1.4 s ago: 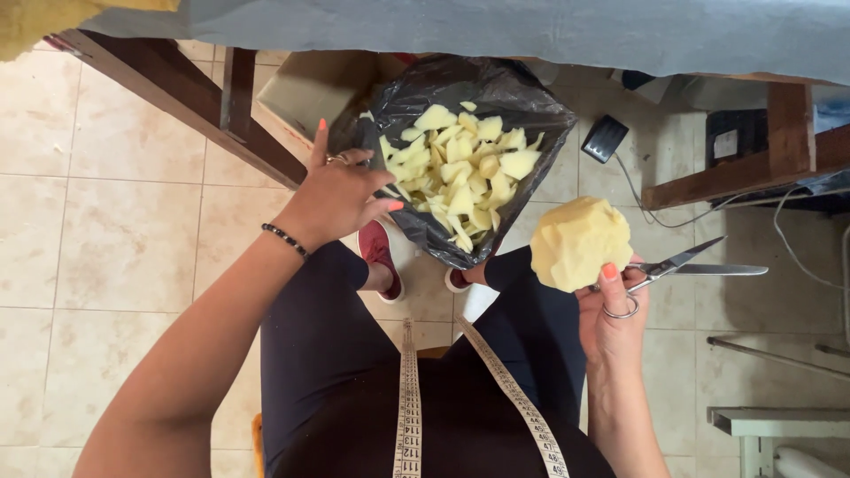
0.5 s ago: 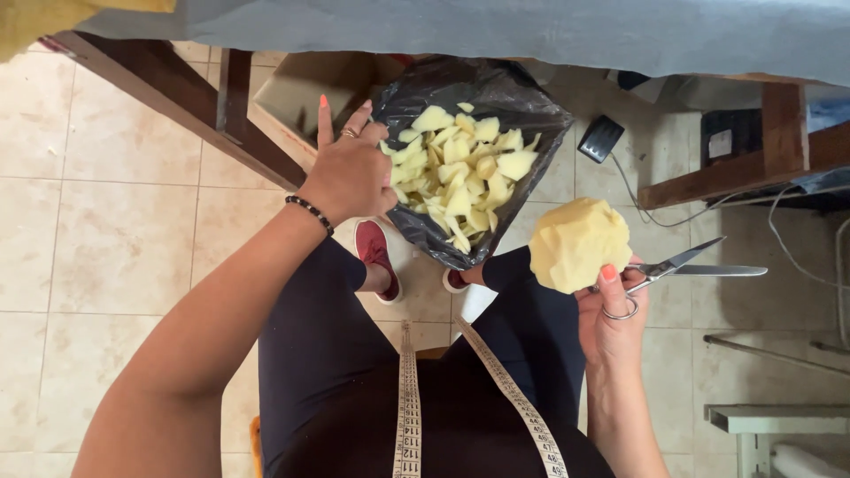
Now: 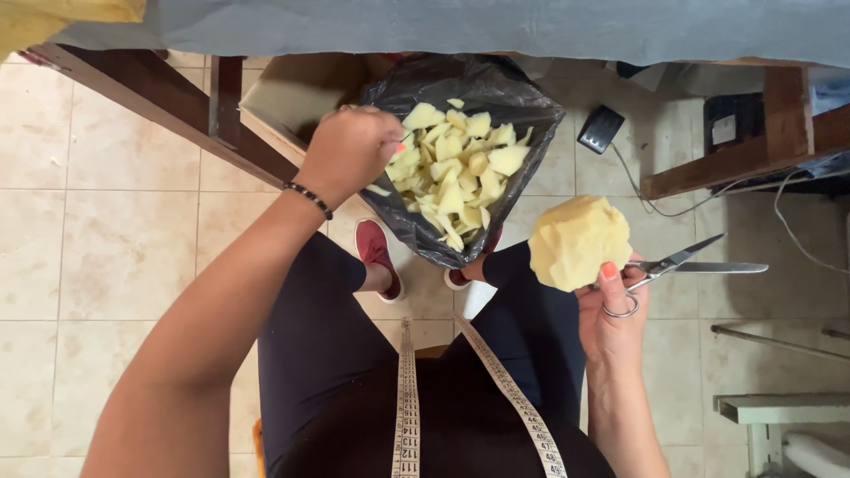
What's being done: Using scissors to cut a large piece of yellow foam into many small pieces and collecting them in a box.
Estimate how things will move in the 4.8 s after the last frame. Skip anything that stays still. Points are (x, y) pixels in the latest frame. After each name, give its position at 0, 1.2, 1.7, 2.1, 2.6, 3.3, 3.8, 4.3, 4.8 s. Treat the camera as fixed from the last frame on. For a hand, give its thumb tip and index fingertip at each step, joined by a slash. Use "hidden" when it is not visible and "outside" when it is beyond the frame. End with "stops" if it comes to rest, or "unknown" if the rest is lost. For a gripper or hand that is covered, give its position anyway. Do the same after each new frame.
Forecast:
rounded yellow foam piece: (579, 242) (575, 240) (568, 240) (534, 232) (552, 237) (555, 244) (577, 248) stops
metal scissors: (664, 267) (660, 263) (654, 262) (631, 242) (640, 256) (641, 264) (669, 272) (662, 273) (660, 274)
black plastic bag: (460, 153) (459, 153) (458, 151) (454, 153) (439, 152) (439, 156) (457, 153) (457, 155) (452, 149)
left hand: (396, 149)/(399, 145) (370, 160)/(406, 133) (374, 178)/(389, 172) (416, 163)/(411, 142) (368, 144)/(368, 150) (338, 189)/(326, 183) (389, 141)/(384, 154) (377, 90)/(400, 141) (492, 218)/(527, 176)
right hand: (606, 260)/(614, 248) (604, 256)/(612, 246) (595, 256)/(606, 245) (562, 249)/(577, 238) (578, 255)/(591, 245) (583, 261)/(595, 253) (603, 269)/(618, 261) (596, 266)/(611, 258) (598, 266)/(612, 258)

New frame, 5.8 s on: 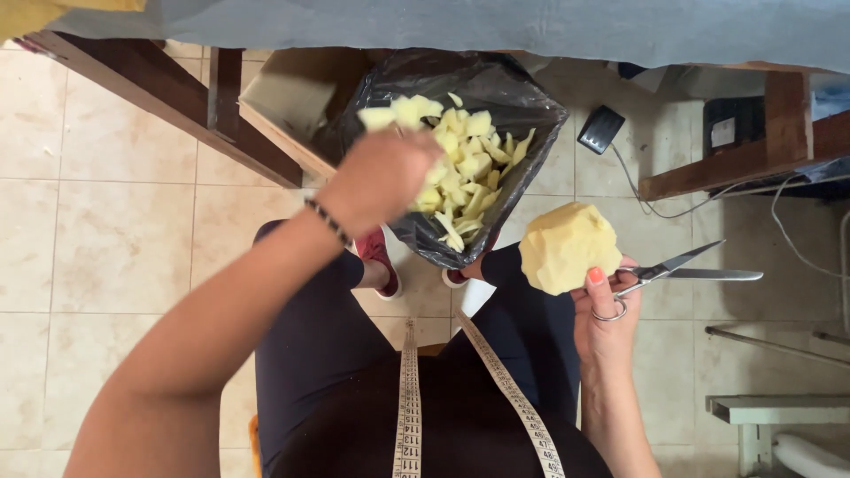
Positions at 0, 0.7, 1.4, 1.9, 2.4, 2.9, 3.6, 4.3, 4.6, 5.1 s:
rounded yellow foam piece: (568, 248) (565, 247) (382, 222) (381, 214) (382, 212) (376, 215) (361, 201) (404, 220) (406, 208) (404, 212)
metal scissors: (655, 272) (657, 271) (490, 259) (456, 236) (458, 241) (454, 242) (468, 253) (455, 263) (454, 247) (453, 249)
left hand: (423, 169)/(425, 174) (458, 189)/(473, 152) (385, 244)/(365, 183) (385, 234)/(370, 177) (393, 222)/(375, 174) (383, 229)/(368, 171) (360, 219)/(346, 165) (404, 231)/(387, 182) (406, 214)/(389, 170) (405, 216)/(389, 174)
right hand: (594, 267)/(607, 259) (588, 266)/(604, 256) (465, 312)/(491, 278) (434, 285)/(470, 272) (440, 278)/(462, 290) (437, 286)/(460, 288) (472, 311)/(492, 310) (429, 305)/(448, 284) (432, 281)/(449, 293) (450, 285)/(445, 293)

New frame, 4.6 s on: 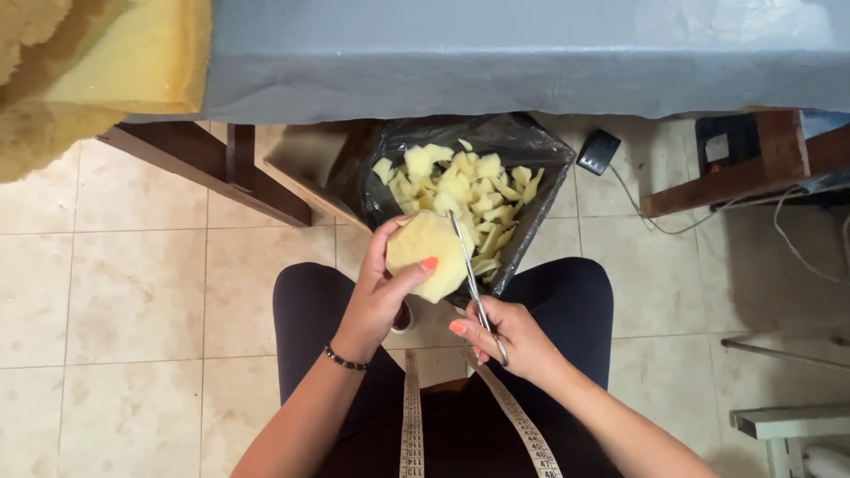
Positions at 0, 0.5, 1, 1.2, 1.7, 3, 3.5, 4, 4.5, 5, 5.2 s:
rounded yellow foam piece: (428, 255) (425, 259) (413, 246) (409, 240) (463, 268) (423, 263) (421, 255) (427, 262) (425, 257) (420, 262) (438, 267)
metal scissors: (474, 288) (473, 290) (467, 282) (465, 285) (520, 242) (482, 274) (504, 268) (488, 276) (493, 269) (520, 277) (508, 287)
left hand: (429, 263)/(408, 218) (428, 264)/(407, 222) (414, 253)/(393, 207) (420, 256)/(378, 207) (451, 289)/(475, 262) (440, 269)/(410, 232) (431, 263)/(402, 226) (440, 272)/(415, 231) (436, 263)/(410, 228) (426, 285)/(404, 225) (443, 287)/(428, 226)
right hand: (454, 324)/(472, 334) (475, 328)/(467, 333) (457, 314)/(465, 329) (466, 319)/(474, 336) (474, 288)/(481, 249) (472, 321)/(506, 312) (508, 304)/(516, 307) (480, 325)/(508, 311) (490, 301)/(506, 314) (529, 338)/(521, 306) (501, 344)/(510, 305)

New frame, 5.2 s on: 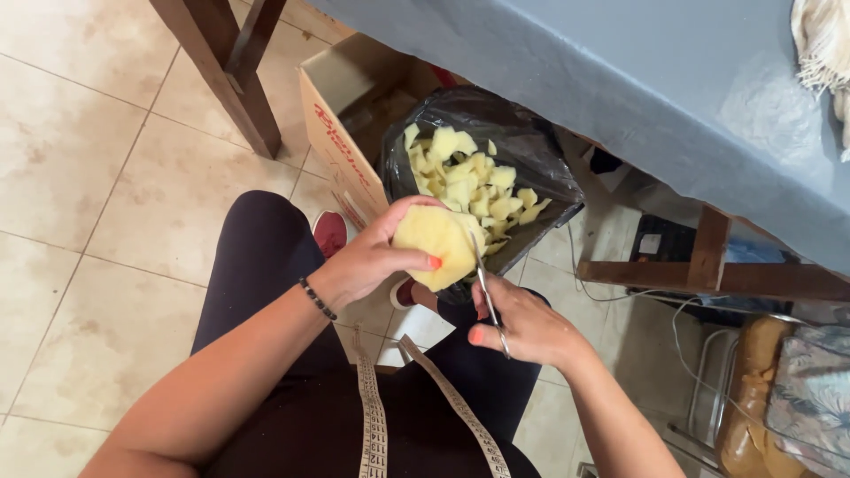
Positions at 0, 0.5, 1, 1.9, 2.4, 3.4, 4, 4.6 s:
rounded yellow foam piece: (438, 246) (431, 235) (435, 236) (411, 223) (440, 228) (450, 285) (412, 238) (410, 221)
metal scissors: (486, 289) (474, 273) (475, 275) (459, 269) (506, 315) (494, 265) (443, 282) (445, 273)
left hand: (440, 267)/(441, 204) (434, 242)/(434, 195) (434, 249)/(441, 199) (411, 229)/(408, 185) (433, 263)/(427, 183) (447, 334)/(458, 227) (429, 265)/(391, 202) (431, 242)/(385, 191)
right hand: (465, 340)/(477, 307) (458, 308)/(471, 321) (457, 313)/(473, 317) (448, 312)/(459, 322) (484, 368)/(487, 353) (448, 306)/(468, 260) (411, 336)/(444, 317) (418, 310)/(437, 324)

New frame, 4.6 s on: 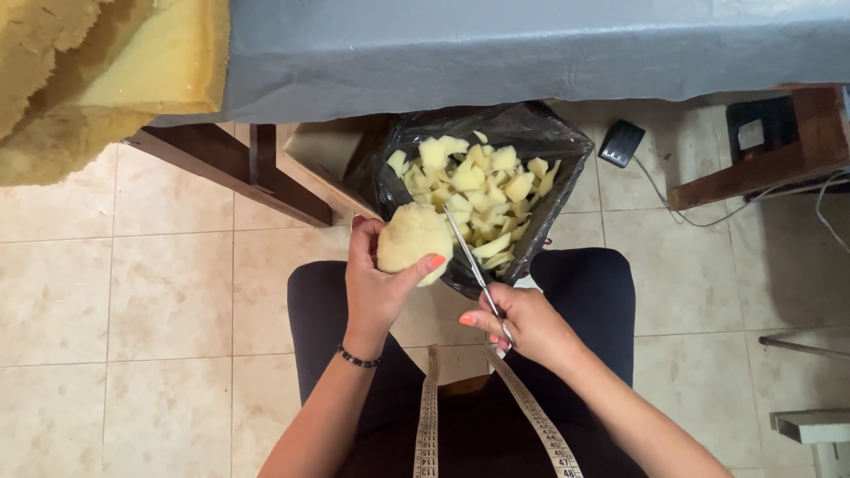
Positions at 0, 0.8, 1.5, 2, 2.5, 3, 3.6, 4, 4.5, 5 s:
rounded yellow foam piece: (414, 243) (441, 250) (427, 240) (430, 242) (444, 257) (430, 238) (439, 245) (431, 240) (437, 239) (441, 243)
metal scissors: (478, 274) (496, 285) (495, 265) (521, 271) (490, 263) (504, 259) (487, 276) (476, 274) (484, 278) (483, 287)
left hand: (437, 255)/(386, 226) (451, 275)/(413, 220) (437, 245)/(408, 213) (421, 251)/(414, 200) (439, 255)/(434, 219) (415, 240)/(408, 197) (443, 261)/(411, 234) (434, 241)/(402, 221) (443, 239)/(413, 212) (443, 253)/(417, 224)
right hand: (464, 318)/(490, 323) (482, 346)/(511, 305) (484, 306)/(505, 311) (511, 341)/(524, 299) (486, 305)/(519, 293) (502, 303)/(526, 300) (470, 334)/(500, 296) (467, 312)/(490, 323) (479, 316)/(486, 328) (487, 348)/(489, 331)

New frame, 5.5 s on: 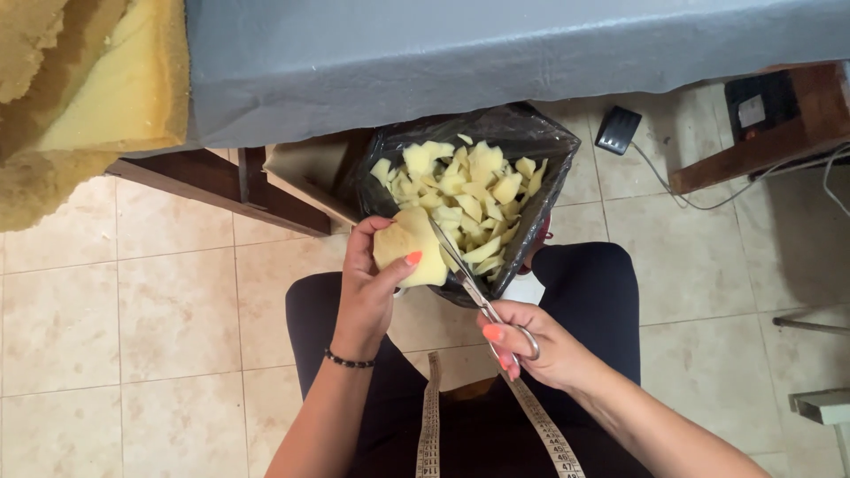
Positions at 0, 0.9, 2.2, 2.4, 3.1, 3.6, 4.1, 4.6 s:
rounded yellow foam piece: (409, 250) (436, 292) (462, 290) (456, 299) (451, 276) (437, 257) (429, 247) (444, 265)
metal scissors: (474, 288) (474, 298) (531, 261) (525, 263) (504, 297) (492, 275) (505, 277) (494, 272)
left hand: (415, 258)/(391, 227) (449, 297)/(433, 251) (471, 343)/(444, 255) (475, 349)/(462, 254) (457, 273)/(446, 241) (447, 249)/(439, 228) (432, 241)/(421, 220) (449, 266)/(440, 241)
right hand: (485, 327)/(491, 342) (461, 344)/(490, 325) (482, 320)/(497, 278) (475, 326)/(492, 290) (494, 359)/(520, 309) (484, 320)/(513, 320) (491, 346)/(521, 297) (483, 324)/(521, 307)

